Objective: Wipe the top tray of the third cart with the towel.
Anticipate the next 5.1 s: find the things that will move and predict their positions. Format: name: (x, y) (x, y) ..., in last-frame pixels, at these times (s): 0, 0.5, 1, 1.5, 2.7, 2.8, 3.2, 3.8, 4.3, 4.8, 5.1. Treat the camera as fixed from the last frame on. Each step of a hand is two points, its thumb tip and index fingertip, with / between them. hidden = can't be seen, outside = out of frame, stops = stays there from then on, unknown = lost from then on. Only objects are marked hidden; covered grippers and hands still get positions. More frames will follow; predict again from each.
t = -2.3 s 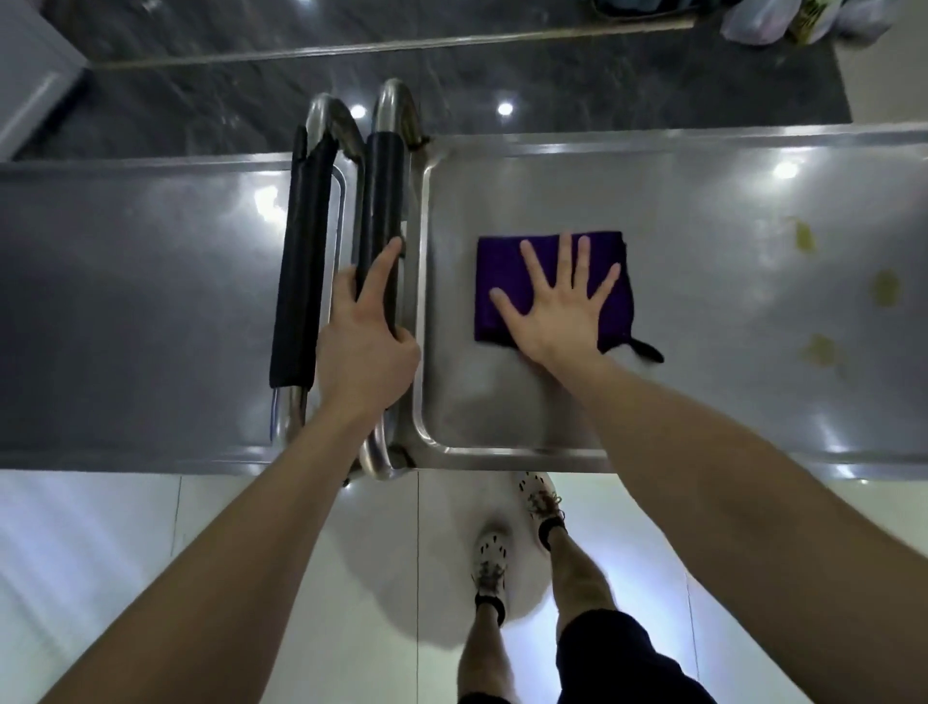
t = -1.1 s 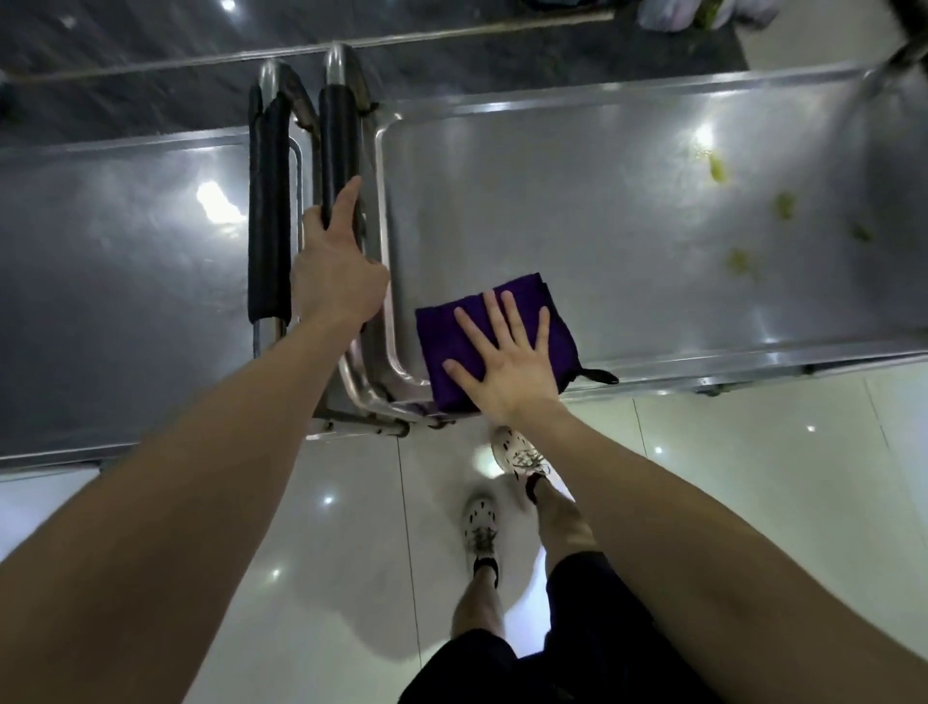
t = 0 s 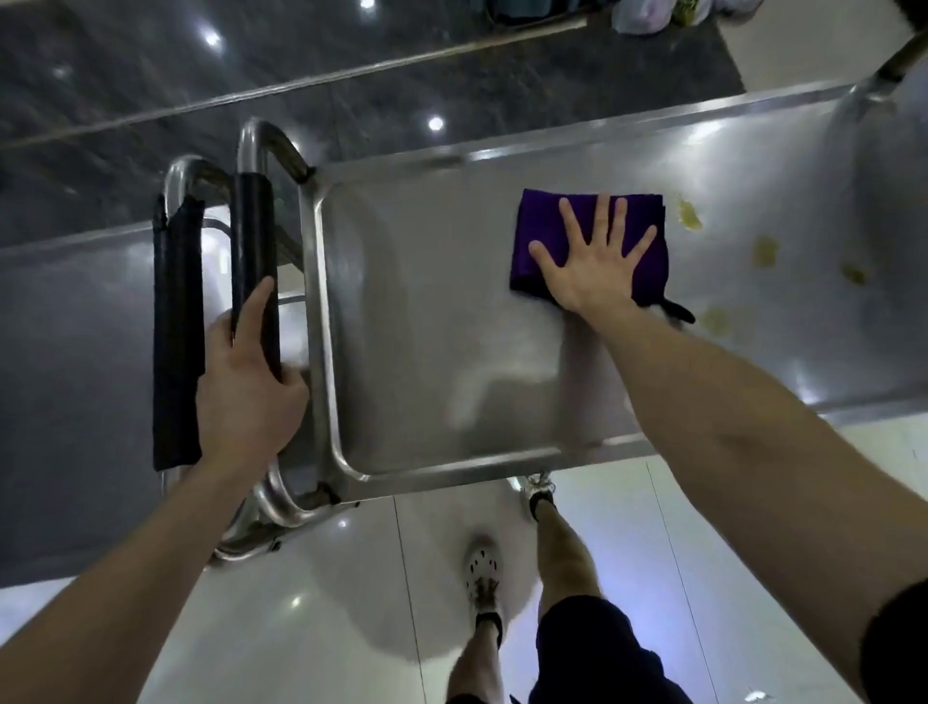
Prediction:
purple towel: (590, 248) (390, 270) (492, 224) (473, 211) (660, 377) (705, 371) (837, 213) (696, 213) (802, 203) (697, 103) (639, 151)
left hand: (288, 369)/(263, 279) (283, 373)/(259, 281) (281, 367)/(262, 278) (281, 360)/(256, 273) (570, 359)/(579, 239) (578, 366)/(579, 247) (587, 352)/(589, 229) (594, 343)/(597, 218) (587, 342)/(591, 220) (589, 324)/(589, 200) (586, 313)/(590, 189)
right hand: (537, 240)/(571, 206) (350, 309)/(347, 261) (448, 249)/(450, 197) (421, 223)/(445, 178) (634, 413)/(620, 354) (683, 408)/(661, 353) (793, 202)/(822, 174) (653, 229)/(665, 182) (762, 220)/(765, 174) (653, 104)/(677, 64) (599, 163)/(609, 123)

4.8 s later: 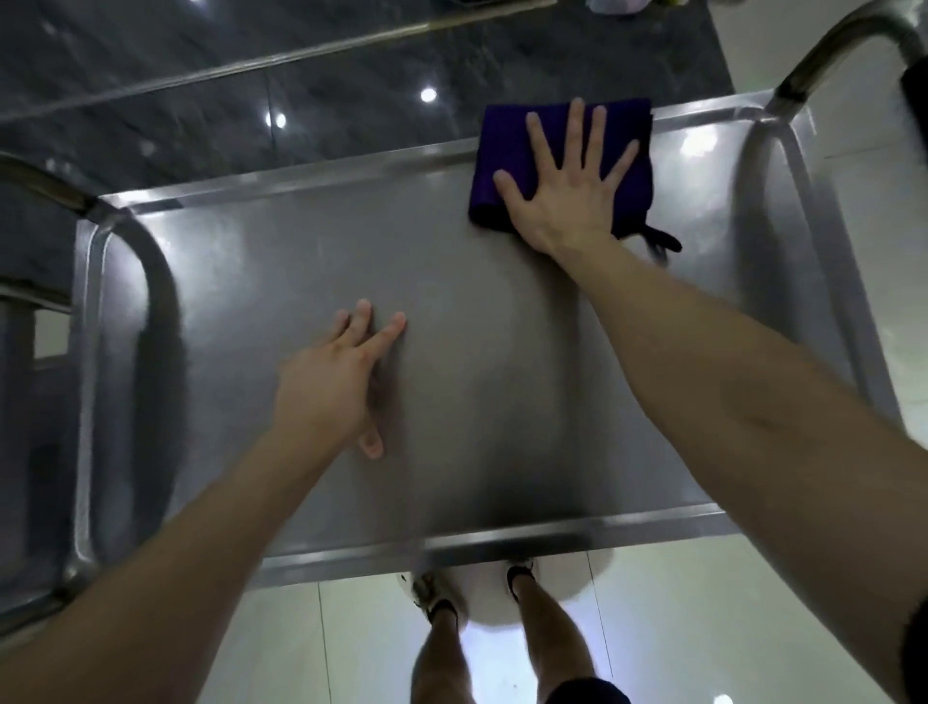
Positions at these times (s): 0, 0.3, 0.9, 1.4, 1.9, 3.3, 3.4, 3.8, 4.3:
purple towel: (563, 167) (488, 228) (549, 460) (761, 296) (599, 145) (447, 175) (449, 219) (452, 401) (440, 463)
left hand: (387, 462)/(404, 300) (384, 449)/(403, 287) (383, 457)/(404, 301) (382, 431)/(400, 291) (386, 412)/(401, 260) (381, 396)/(356, 267) (380, 395)/(354, 264) (366, 386)/(364, 305) (363, 477)/(359, 453)
right hand: (500, 171)/(542, 113) (430, 246)/(456, 188) (499, 484)/(519, 411) (696, 302)/(732, 245) (537, 154)/(569, 101) (384, 186)/(425, 135) (390, 232)/(429, 177) (394, 420)/(432, 354) (346, 537)/(414, 428)

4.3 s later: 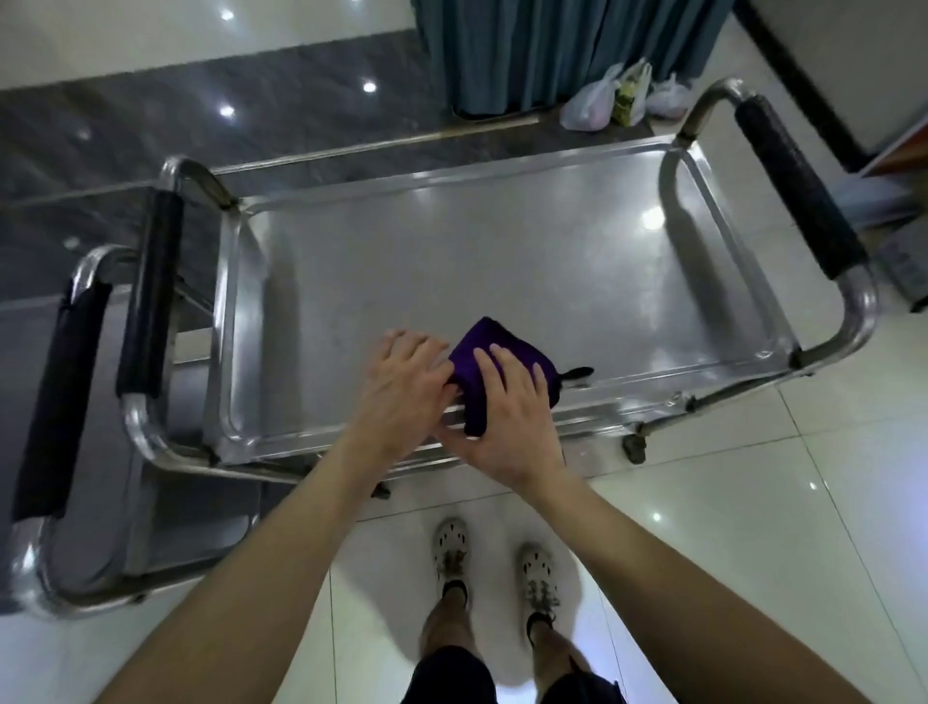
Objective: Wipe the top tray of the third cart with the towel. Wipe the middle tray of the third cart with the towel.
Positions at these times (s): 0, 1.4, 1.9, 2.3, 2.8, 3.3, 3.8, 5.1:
purple towel: (502, 372) (387, 524) (393, 438) (400, 436) (503, 396) (401, 384) (409, 411) (456, 399)
left hand: (452, 378)/(444, 370) (346, 508)/(344, 500) (307, 464)/(288, 486) (295, 441)/(304, 459) (307, 439)/(317, 451) (315, 441)/(313, 453) (305, 439)/(302, 445) (304, 433)/(302, 446)
right hand: (438, 422)/(482, 353) (431, 512)/(425, 499) (376, 452)/(386, 417) (368, 458)/(374, 415) (468, 407)/(486, 369) (367, 404)/(376, 366) (379, 433)/(385, 392) (427, 420)/(432, 378)

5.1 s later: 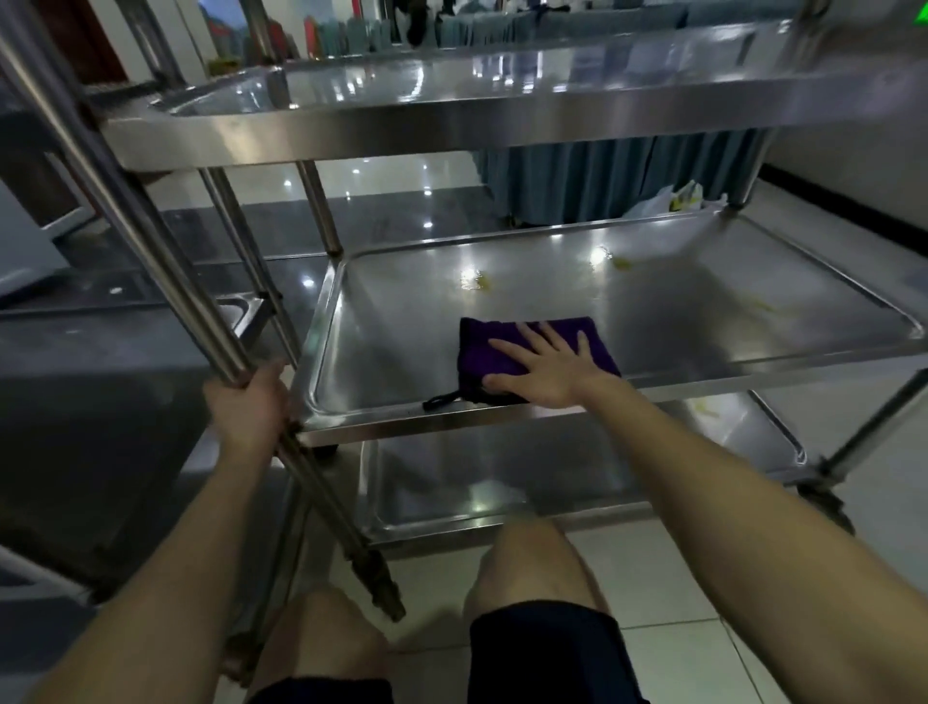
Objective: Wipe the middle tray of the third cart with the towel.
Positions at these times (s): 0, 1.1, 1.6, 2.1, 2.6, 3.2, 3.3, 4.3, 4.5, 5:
purple towel: (534, 357) (388, 364) (634, 333) (460, 335) (522, 367) (527, 367) (531, 366) (723, 353) (808, 323) (638, 304)
left hand: (279, 357)/(268, 380) (282, 367)/(270, 378) (281, 370)/(264, 387) (277, 373)/(257, 384) (240, 365)/(241, 383) (439, 351)/(446, 345) (444, 353)/(449, 358) (579, 346)/(562, 343) (578, 356)/(557, 344) (590, 357)/(561, 341)
right hand: (486, 376)/(494, 336) (332, 395)/(348, 352) (582, 342)/(599, 313) (404, 346)/(431, 312) (471, 387)/(482, 346) (481, 382)/(496, 339) (486, 381)/(499, 339) (687, 368)/(674, 327) (768, 331)/(760, 299) (599, 316)/(602, 284)

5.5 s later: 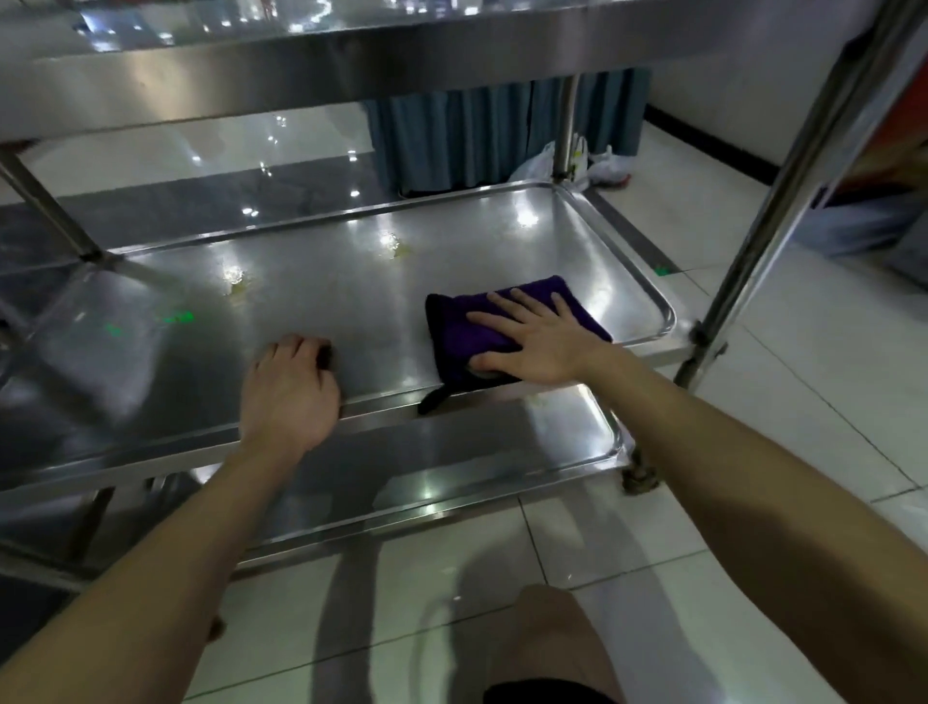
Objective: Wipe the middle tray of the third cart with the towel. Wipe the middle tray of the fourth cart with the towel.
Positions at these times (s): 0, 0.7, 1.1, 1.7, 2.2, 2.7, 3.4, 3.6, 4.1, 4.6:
purple towel: (512, 332) (417, 296) (458, 346) (516, 276) (431, 353) (447, 376) (536, 468) (881, 684) hidden hidden
left hand: (321, 376)/(318, 360) (323, 371)/(319, 352) (313, 371)/(320, 349) (318, 363)/(322, 353) (312, 353)/(319, 350) (320, 354)/(321, 356) (360, 461)/(380, 444) (462, 530)/(482, 506) unknown
right hand: (473, 356)/(473, 309) (353, 322)/(381, 277) (408, 382)/(415, 328) (455, 285)/(484, 251) (377, 399)/(384, 338) (427, 403)/(410, 368) (525, 473)/(525, 469) (825, 636)/(822, 625) unknown

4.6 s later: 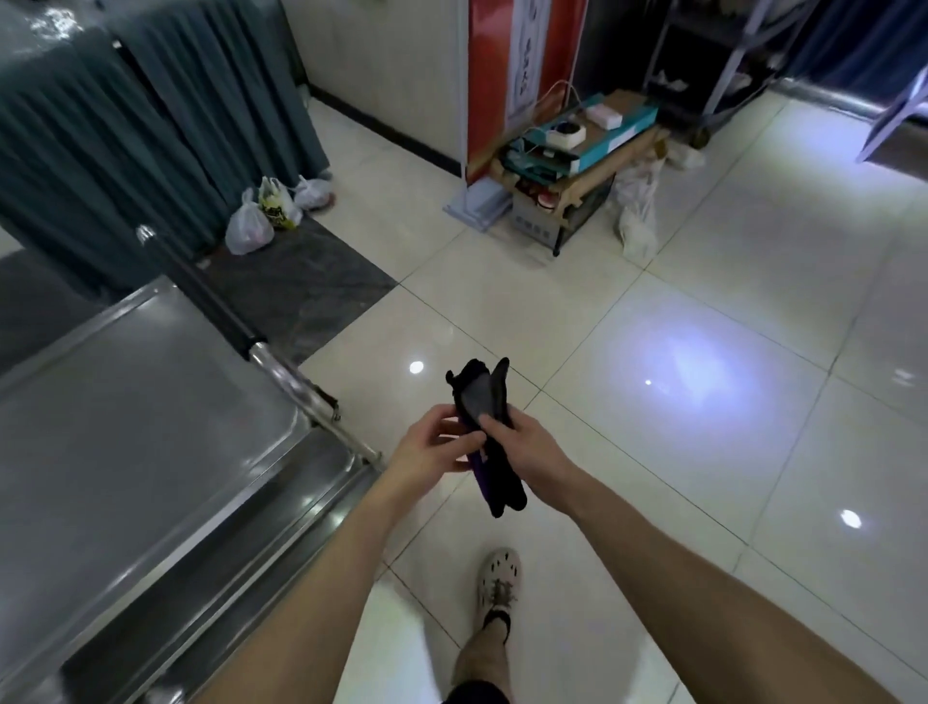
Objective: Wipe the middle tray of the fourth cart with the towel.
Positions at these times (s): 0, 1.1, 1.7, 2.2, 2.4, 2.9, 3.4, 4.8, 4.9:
purple towel: (489, 434) (428, 236) (312, 162) (202, 182) (130, 196) (5, 253) (76, 316) (197, 400) (197, 400)
left hand: (482, 434)/(474, 415) (398, 233)/(403, 224) (254, 168)/(250, 173) (160, 179)/(152, 189) (105, 193)/(98, 187) (21, 259)/(37, 296) (69, 277)/(97, 299) (209, 345)/(220, 348) (221, 345)/(239, 339)
right hand: (483, 415)/(473, 410) (437, 215)/(433, 214) (324, 114)/(329, 119) (165, 146)/(192, 143) (88, 164)/(104, 180) outside (5, 298)/(15, 311) (159, 383)/(164, 386) (174, 381)/(177, 385)

